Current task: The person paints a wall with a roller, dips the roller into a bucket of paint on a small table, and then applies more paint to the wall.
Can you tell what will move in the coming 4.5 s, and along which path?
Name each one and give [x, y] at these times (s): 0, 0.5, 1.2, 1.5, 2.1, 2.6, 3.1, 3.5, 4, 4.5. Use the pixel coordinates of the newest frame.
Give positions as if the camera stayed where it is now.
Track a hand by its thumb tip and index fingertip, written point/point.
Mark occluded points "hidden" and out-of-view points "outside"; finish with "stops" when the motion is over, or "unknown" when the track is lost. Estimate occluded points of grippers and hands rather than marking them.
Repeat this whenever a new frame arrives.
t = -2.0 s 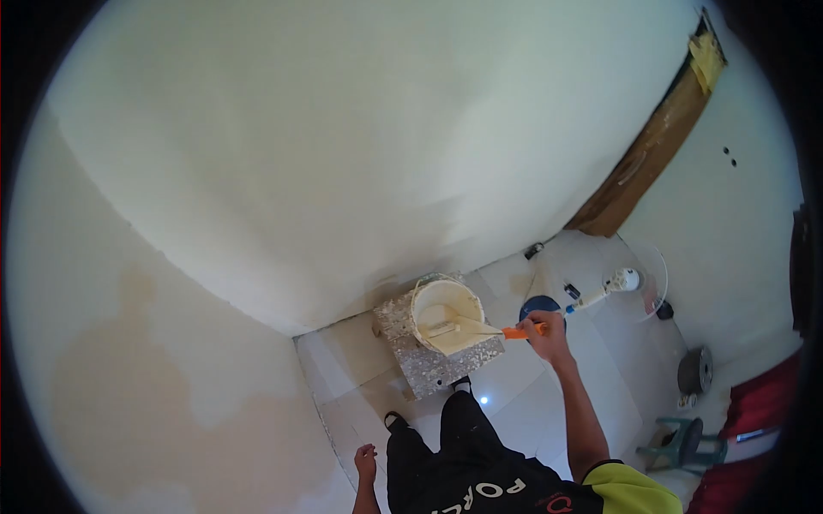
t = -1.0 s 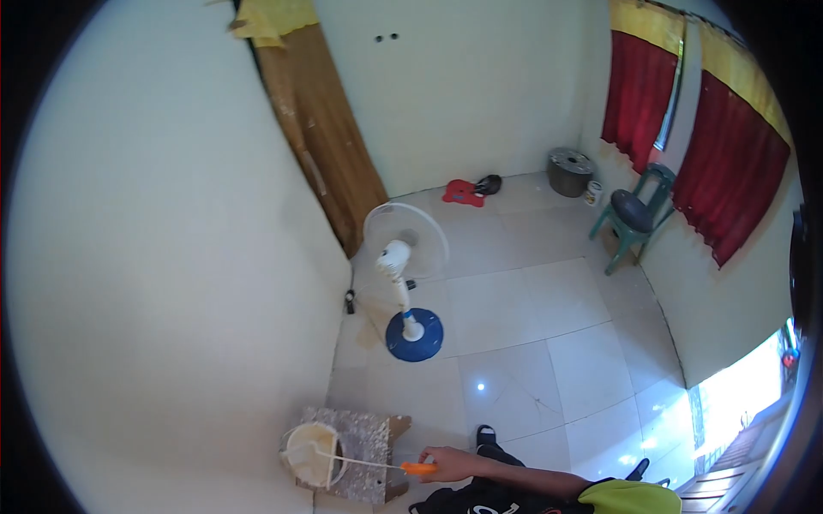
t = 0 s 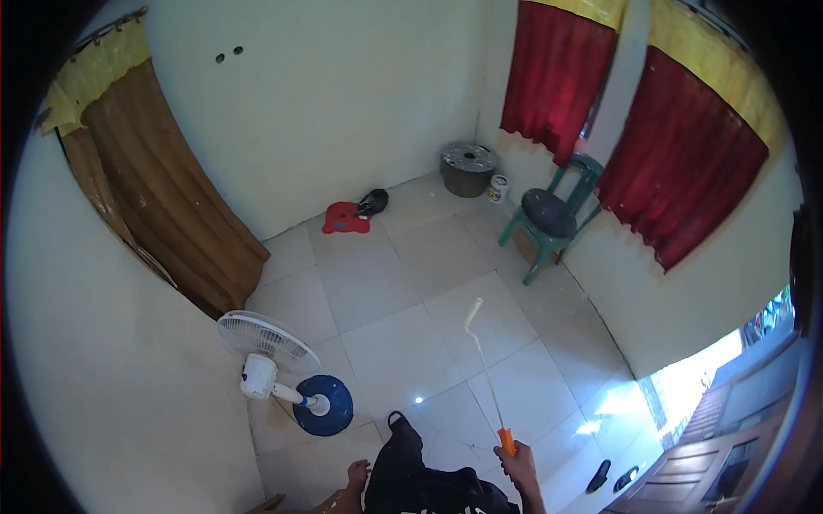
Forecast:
paint roller with orange handle: [491, 385] [442, 278] [361, 193] [335, 181] [286, 165] [250, 149] [218, 137] [206, 138] stops
brown curtain with yellow top: [165, 193] [165, 193] [165, 193] [165, 193] [165, 193] [165, 193] [132, 173] [125, 179] [130, 175] [133, 163]
left hand: [363, 461]/[364, 459] [367, 372]/[366, 372] [358, 340]/[358, 343] [318, 291]/[319, 294] [276, 211]/[267, 212] [231, 171]/[223, 173] [195, 169]/[189, 171] [180, 177]/[175, 177] [177, 176]/[173, 174] [190, 159]/[185, 159]
right hand: [493, 450]/[500, 453] [468, 328]/[476, 334] [393, 201]/[401, 204] [361, 186]/[369, 190] [309, 164]/[315, 166] [270, 145]/[272, 144] [233, 134]/[229, 132] [218, 134]/[217, 132] [217, 127]/[215, 125] [208, 132]/[209, 130]

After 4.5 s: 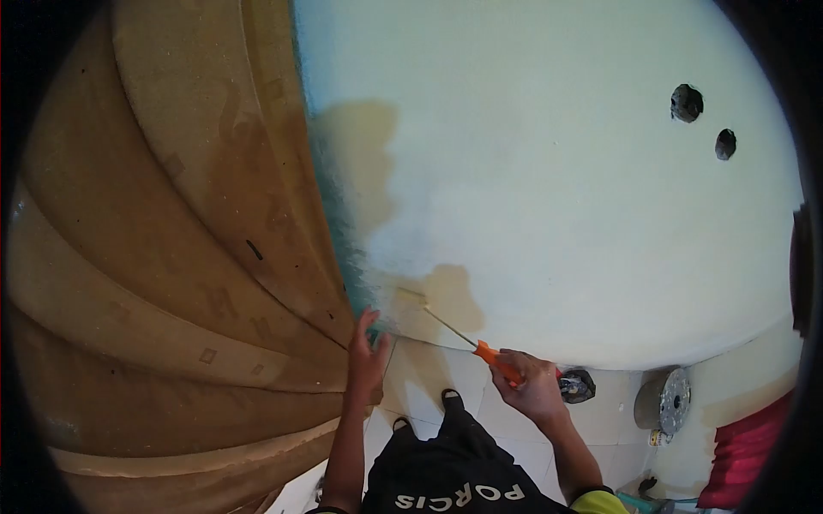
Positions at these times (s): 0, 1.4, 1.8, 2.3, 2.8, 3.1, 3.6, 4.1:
paint roller with orange handle: [465, 338] [528, 280] [481, 276] [449, 286] [413, 297] [396, 300] [408, 301] [415, 312]
brown curtain with yellow top: [180, 263] [182, 308] [181, 307] [168, 306] [162, 306] [158, 287] [163, 277] [169, 292]
left hand: [384, 337]/[367, 309] [335, 307]/[312, 291] [330, 309]/[313, 289] [322, 316]/[305, 295] [316, 320]/[301, 297] [315, 323]/[303, 300] [323, 326]/[314, 305] [396, 357]/[390, 339]
right hand: [494, 372]/[499, 358] [571, 309]/[583, 309] [493, 296]/[527, 290] [469, 285]/[514, 292] [428, 279]/[452, 294] [417, 258]/[442, 266] [421, 267]/[426, 274] [424, 294]/[435, 303]

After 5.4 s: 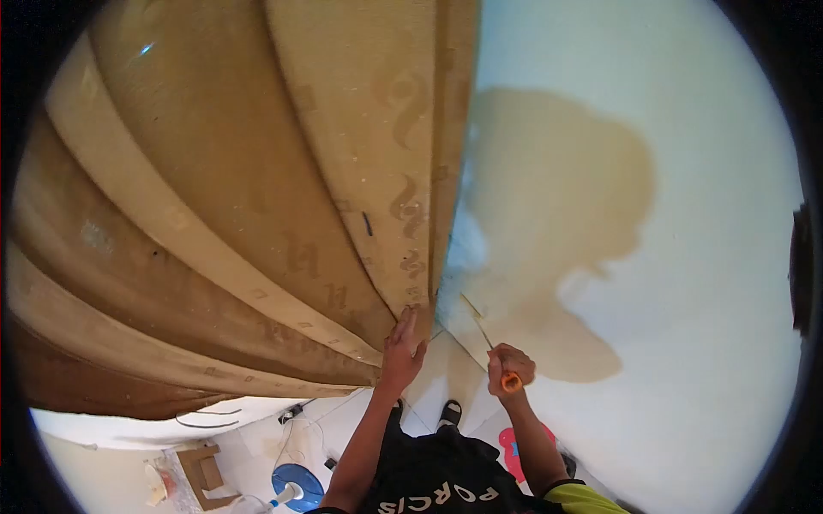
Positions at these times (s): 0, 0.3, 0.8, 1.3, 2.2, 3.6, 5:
paint roller with orange handle: [491, 347] [474, 330] [451, 323] [465, 366] [468, 378] [450, 338] [446, 356]
brown curtain with yellow top: [257, 212] [252, 222] [264, 217] [264, 217] [264, 217] [242, 180] [249, 195]
left hand: [425, 347]/[416, 314] [406, 359]/[397, 330] [420, 397]/[420, 373] [454, 380]/[466, 372] [450, 386]/[454, 377] [368, 317]/[360, 293] [362, 321]/[358, 296]
right hand: [486, 356]/[496, 370] [478, 327]/[486, 340] [448, 326]/[456, 334] [443, 407]/[450, 407] [457, 417]/[461, 406] [442, 353]/[447, 353] [437, 406]/[452, 382]

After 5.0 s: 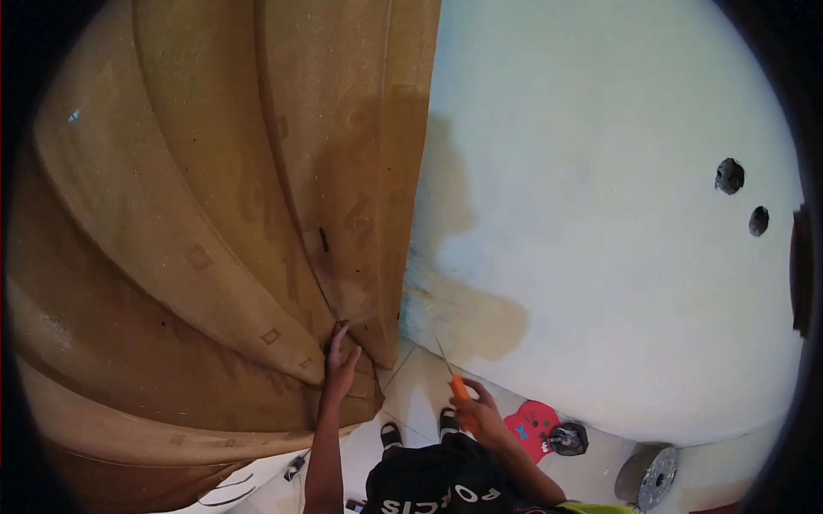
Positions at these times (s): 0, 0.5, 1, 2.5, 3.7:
paint roller with orange handle: [446, 360] [457, 369] [453, 360] [514, 377] [515, 367]
brown curtain with yellow top: [225, 244] [229, 252] [224, 233] [225, 185] [208, 204]
left hand: [356, 350]/[345, 327] [355, 347]/[335, 322] [342, 333]/[324, 312] [322, 332]/[320, 318] [342, 336]/[346, 327]
right hand: [454, 406]/[458, 382] [459, 391]/[460, 378] [456, 385]/[455, 373] [530, 478]/[532, 474] [534, 433]/[543, 433]

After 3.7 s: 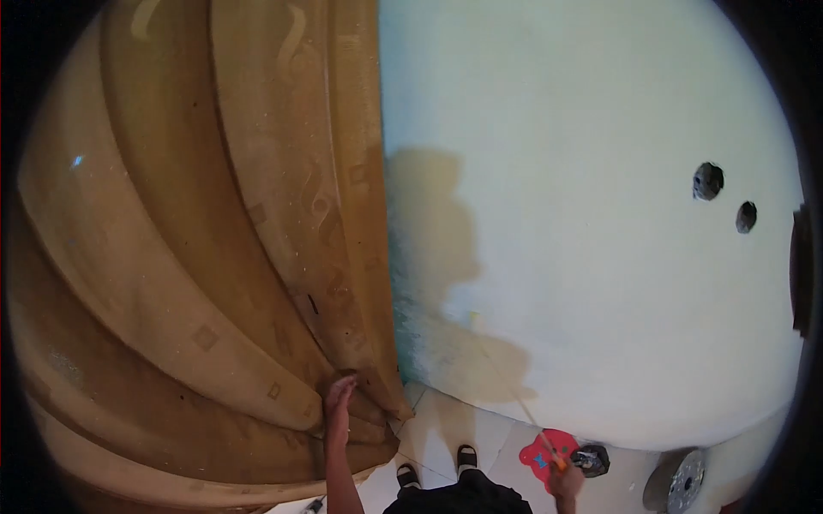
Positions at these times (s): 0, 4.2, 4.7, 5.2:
brown curtain with yellow top: [212, 270] [314, 460] stops

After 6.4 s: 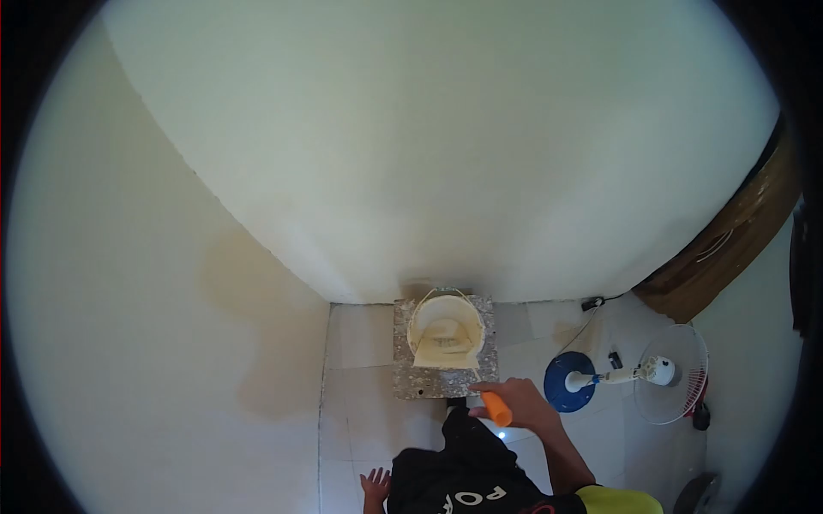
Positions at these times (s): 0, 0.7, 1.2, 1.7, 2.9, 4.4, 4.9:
paint roller with orange handle: [478, 379] [463, 342] [451, 348] [463, 349] [457, 342] [453, 357] [457, 351]
left hand: [355, 475]/[370, 469] [373, 411]/[374, 411] [360, 420]/[359, 419] [358, 429]/[358, 427] [357, 416]/[358, 414] [362, 414]/[364, 412] [381, 417]/[382, 414]
right hand: [479, 407]/[476, 389] [465, 352]/[467, 348] [451, 358]/[452, 352] [463, 360]/[463, 356] [462, 350]/[462, 348] [453, 358]/[453, 360] [456, 358]/[460, 356]

